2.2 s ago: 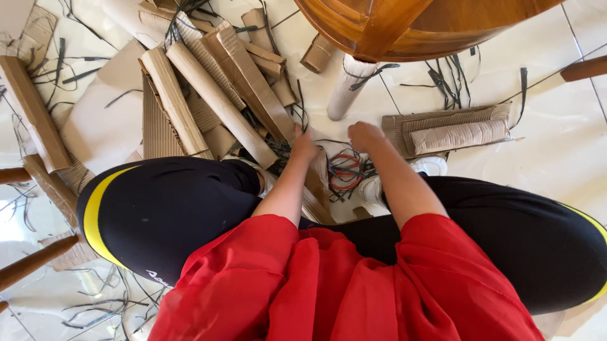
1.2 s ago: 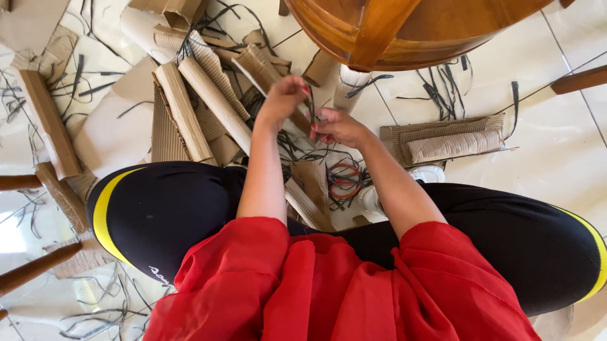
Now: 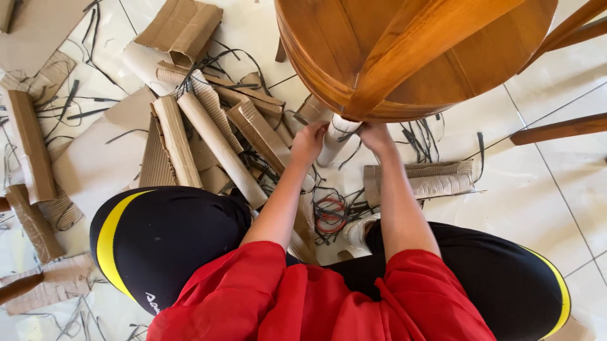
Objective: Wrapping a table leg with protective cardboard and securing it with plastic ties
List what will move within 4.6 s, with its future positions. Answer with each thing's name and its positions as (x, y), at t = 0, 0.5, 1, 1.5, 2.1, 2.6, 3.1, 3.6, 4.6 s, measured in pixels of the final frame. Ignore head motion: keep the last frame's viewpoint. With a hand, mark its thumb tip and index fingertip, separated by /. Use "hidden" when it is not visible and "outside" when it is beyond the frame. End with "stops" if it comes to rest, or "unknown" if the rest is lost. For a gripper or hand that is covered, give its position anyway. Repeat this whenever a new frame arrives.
black plastic tie strip: (347, 144) (337, 143) (335, 145) (334, 144) (334, 142) (336, 145) (334, 141) (342, 140) (337, 142)
left hand: (325, 127)/(329, 125) (325, 144)/(325, 143) (339, 143)/(337, 140) (336, 148)/(336, 148) (338, 151)/(335, 154) (333, 152)/(333, 158) (315, 129)/(323, 134) (315, 132)/(321, 135) (332, 141)/(330, 139)
right hand: (372, 123)/(370, 125) (346, 147)/(345, 145) (329, 159)/(332, 157) (339, 144)/(341, 135) (343, 143)/(341, 142) (358, 140)/(354, 145) (358, 132)/(356, 140) (379, 122)/(378, 125) (339, 146)/(339, 144)

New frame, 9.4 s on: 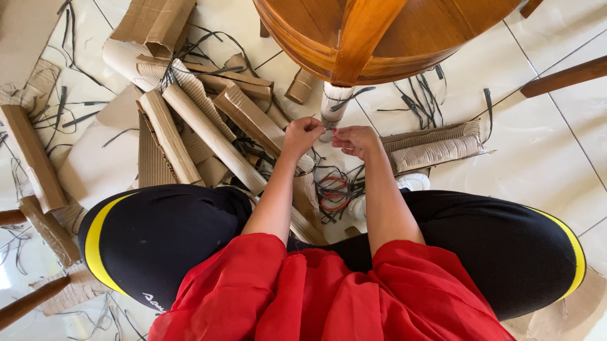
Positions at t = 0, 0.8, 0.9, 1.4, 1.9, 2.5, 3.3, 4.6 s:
black plastic tie strip: (328, 129) (334, 118) (334, 116) (333, 112) (326, 96) stops
black plastic tie strip: hidden hidden hidden hidden (322, 160) (311, 160) (312, 131) (335, 132)
left hand: (322, 132)/(321, 129) (310, 124)/(310, 127) (308, 125)/(308, 127) (304, 114)/(309, 117) (314, 164)/(318, 147) (298, 162)/(294, 158) (311, 154)/(305, 142) (276, 109)/(278, 105)
right hand: (334, 134)/(338, 132) (358, 117)/(369, 127) (358, 117)/(369, 127) (380, 106)/(379, 108) (333, 165)/(325, 155) (321, 177)/(318, 154) (328, 139)/(328, 138) (399, 140)/(395, 147)

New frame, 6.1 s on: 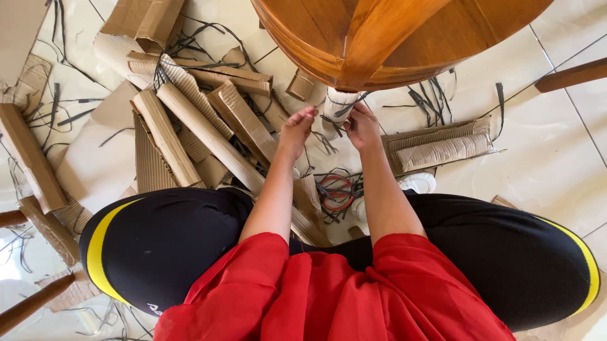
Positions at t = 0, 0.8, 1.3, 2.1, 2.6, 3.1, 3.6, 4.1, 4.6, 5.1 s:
black plastic tie strip: (324, 135) (316, 107) (312, 100) (329, 129) (330, 141) (330, 143) (330, 144) (330, 140) stops
left hand: (311, 113)/(311, 108) (304, 117)/(305, 114) (279, 115)/(284, 105) (317, 151)/(318, 146) (322, 158)/(322, 154) (334, 167)/(332, 164) (323, 156)/(329, 151) (334, 151)/(334, 147) (325, 153)/(324, 148) (329, 156)/(326, 151)
right hand: (349, 111)/(351, 103) (340, 126)/(338, 109) (342, 112)/(341, 103) (362, 140)/(355, 147) (335, 154)/(336, 150) (329, 151)/(331, 147) (326, 160)/(328, 154) (332, 152)/(330, 155) (336, 150)/(337, 145) (329, 144)/(331, 137)

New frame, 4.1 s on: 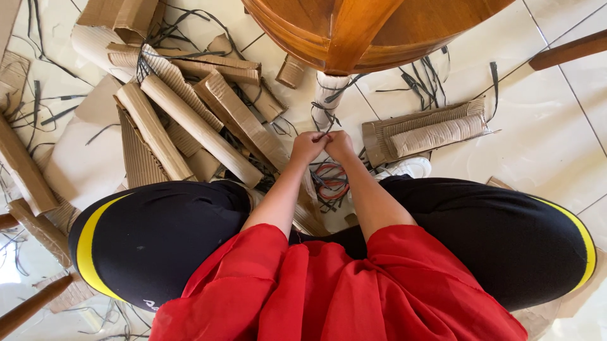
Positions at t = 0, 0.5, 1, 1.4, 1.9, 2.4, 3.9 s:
right hand: (325, 141)/(323, 144) (329, 138)/(329, 133) (321, 133)/(323, 125) (322, 132)/(329, 128) (330, 130)/(326, 126) (324, 128)/(322, 134) (330, 129)/(326, 123)

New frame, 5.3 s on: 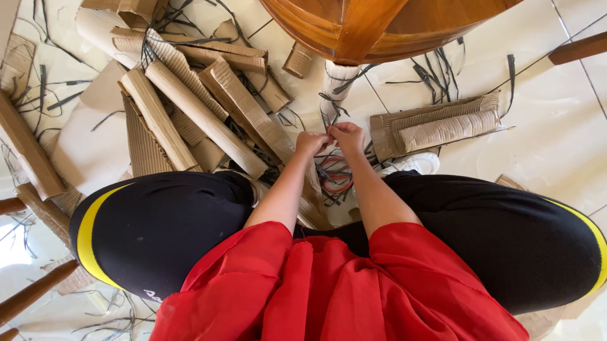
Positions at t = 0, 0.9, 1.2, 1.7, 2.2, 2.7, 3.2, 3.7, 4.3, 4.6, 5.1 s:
left hand: (330, 141)/(328, 139) (337, 138)/(336, 135) (333, 142)/(333, 137) (323, 136)/(328, 122) (333, 129)/(336, 135) (336, 122)/(333, 120) (326, 125)/(329, 125) (302, 119)/(306, 115) (301, 123)/(303, 120) (300, 125)/(301, 120) (304, 121)/(303, 117)
right hand: (329, 128)/(336, 128) (337, 124)/(338, 123) (335, 127)/(336, 127) (330, 132)/(335, 127) (340, 122)/(342, 119) (335, 120)/(342, 121) (340, 121)/(340, 122) (347, 114)/(346, 122) (339, 127)/(337, 137) (348, 122)/(346, 131) (334, 143)/(332, 147)

